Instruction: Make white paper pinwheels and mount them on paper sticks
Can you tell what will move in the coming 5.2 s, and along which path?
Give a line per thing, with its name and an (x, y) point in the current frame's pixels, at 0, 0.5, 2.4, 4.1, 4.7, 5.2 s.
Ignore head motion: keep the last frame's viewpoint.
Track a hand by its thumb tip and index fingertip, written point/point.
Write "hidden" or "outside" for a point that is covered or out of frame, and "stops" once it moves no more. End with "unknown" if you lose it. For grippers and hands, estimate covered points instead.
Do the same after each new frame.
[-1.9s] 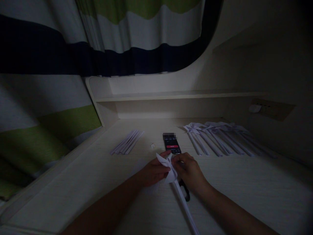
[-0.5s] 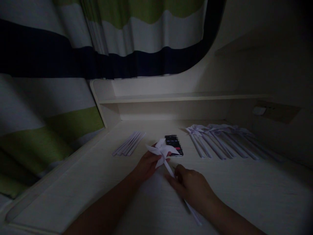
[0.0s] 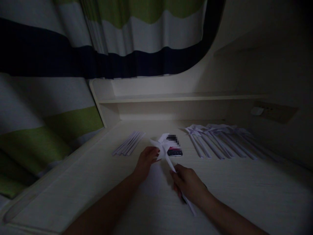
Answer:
white paper pinwheel on a stick: (169, 162) (168, 163) (157, 149) (249, 142) hidden hidden
white paper square: (153, 180) (153, 180) (153, 180) (153, 180) (153, 180) (146, 177)
left hand: (158, 149)/(158, 150) (159, 150)/(160, 154) (161, 151)/(162, 151) (160, 154)/(160, 152) (147, 156)/(147, 155) (145, 174)/(148, 161)
right hand: (171, 172)/(173, 179) (171, 174)/(172, 181) (172, 173)/(170, 176) (247, 146)/(248, 143) (202, 150)/(200, 151) (158, 181)/(159, 169)

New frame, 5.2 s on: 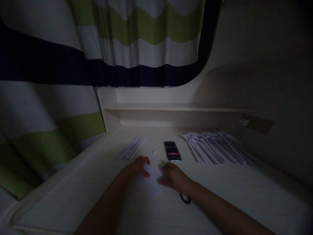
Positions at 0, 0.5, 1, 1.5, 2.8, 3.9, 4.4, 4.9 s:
white paper square: (151, 178) (151, 176) (151, 178) (168, 168) (168, 164) (154, 151) (165, 155) (164, 153)
black-handled scissors: (185, 194) (185, 194) (185, 194) (185, 194) (185, 194) (183, 172) (172, 180) (175, 177)
left hand: (148, 177)/(150, 165) (148, 178)/(150, 165) (151, 171)/(149, 168) (159, 161)/(159, 164) (166, 165)/(162, 172) (161, 157)/(160, 159) (169, 163)/(173, 165) (169, 161)/(171, 165)
right hand: (161, 183)/(161, 173) (157, 184)/(158, 171) (160, 172)/(159, 173) (178, 160)/(179, 164) (179, 161)/(182, 169) (193, 179)/(188, 177) (175, 179)/(175, 176) (171, 179)/(170, 172)

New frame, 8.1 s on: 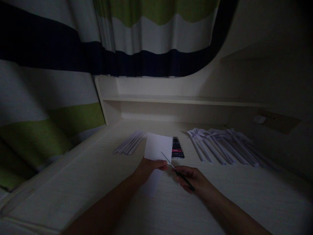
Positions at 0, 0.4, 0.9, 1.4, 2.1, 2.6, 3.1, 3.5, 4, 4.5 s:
white paper square: (159, 148) (159, 149) (156, 146) (175, 170) (177, 159) (157, 142) (159, 143) (159, 143) (159, 143) (163, 145)
black-handled scissors: (178, 172) (177, 172) (176, 174) (196, 158) (199, 160) (180, 174) stops
left hand: (167, 162)/(166, 162) (167, 162)/(166, 161) (157, 149)/(156, 150) (170, 169)/(171, 169) (182, 173)/(182, 178) (165, 154)/(167, 163) (166, 155)/(168, 167) (166, 155)/(168, 167) (166, 156)/(168, 167) (169, 158)/(170, 170)
right hand: (175, 177)/(172, 172) (175, 177)/(172, 172) (173, 180)/(170, 173) (189, 160)/(189, 155) (187, 162)/(191, 156) (173, 179)/(174, 171) stops

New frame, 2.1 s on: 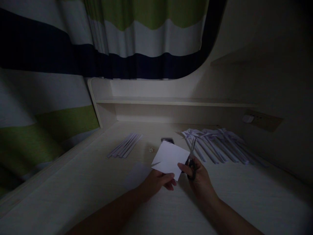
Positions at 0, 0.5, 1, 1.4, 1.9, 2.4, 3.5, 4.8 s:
white paper square: (170, 161) (151, 144) (152, 146) (153, 145) (153, 145) (156, 147) (157, 147) (172, 170)
black-handled scissors: (191, 161) (174, 176) (172, 175) (172, 175) (172, 175) (173, 174) (174, 174) (194, 158)
left hand: (175, 174)/(176, 180) (159, 156)/(161, 165) (159, 157)/(161, 169) (160, 157)/(162, 169) (159, 158)/(162, 169) (162, 160)/(164, 172) (164, 161)/(166, 173) (163, 184)/(163, 183)
right hand: (180, 164)/(184, 157) (166, 181)/(168, 173) (166, 182)/(167, 176) (166, 181)/(168, 175) (167, 180)/(169, 175) (166, 180)/(168, 174) (167, 179)/(167, 175) (188, 156)/(185, 156)

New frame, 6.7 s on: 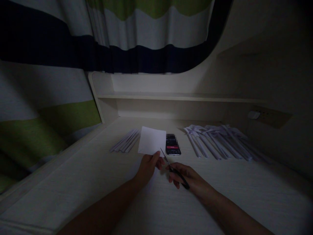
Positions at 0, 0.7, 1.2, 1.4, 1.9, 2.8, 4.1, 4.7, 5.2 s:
white paper square: (153, 142) (153, 141) (153, 141) (156, 142) (158, 143) (156, 143) (171, 162) (170, 155) (153, 141)
black-handled scissors: (173, 169) (173, 170) (173, 169) (173, 169) (173, 169) (173, 168) (193, 157) (195, 158) (175, 172)
left hand: (160, 151)/(163, 165) (160, 152)/(164, 165) (160, 151)/(164, 164) (164, 154)/(166, 167) (164, 155)/(166, 167) (163, 154)/(167, 167) (165, 164)/(164, 167) (176, 170)/(177, 178) (160, 150)/(162, 163)
right hand: (169, 174)/(167, 171) (169, 175)/(167, 171) (169, 173)/(168, 170) (169, 174)/(167, 169) (169, 174)/(167, 168) (170, 173)/(167, 168) (183, 162)/(186, 154) (184, 158)/(188, 154) (167, 176)/(169, 170)

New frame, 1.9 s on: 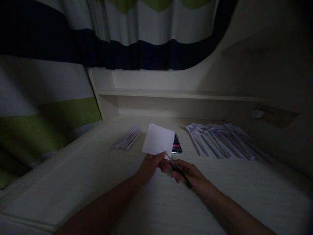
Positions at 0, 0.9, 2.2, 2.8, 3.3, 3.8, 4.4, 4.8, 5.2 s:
white paper square: (159, 141) (158, 141) (173, 160) (172, 153) (154, 139) (158, 140) stops
black-handled scissors: (175, 167) (175, 166) (195, 155) (197, 156) (177, 170) stops
left hand: (165, 153)/(168, 165) (165, 152)/(169, 165) (167, 162)/(165, 165) (178, 168)/(179, 176) (161, 148)/(163, 161) (163, 151)/(165, 164) stops
right hand: (171, 172)/(168, 166) (171, 171)/(168, 166) (185, 160)/(188, 153) (186, 157)/(190, 153) (169, 175)/(170, 168) (169, 176)/(170, 171) stops

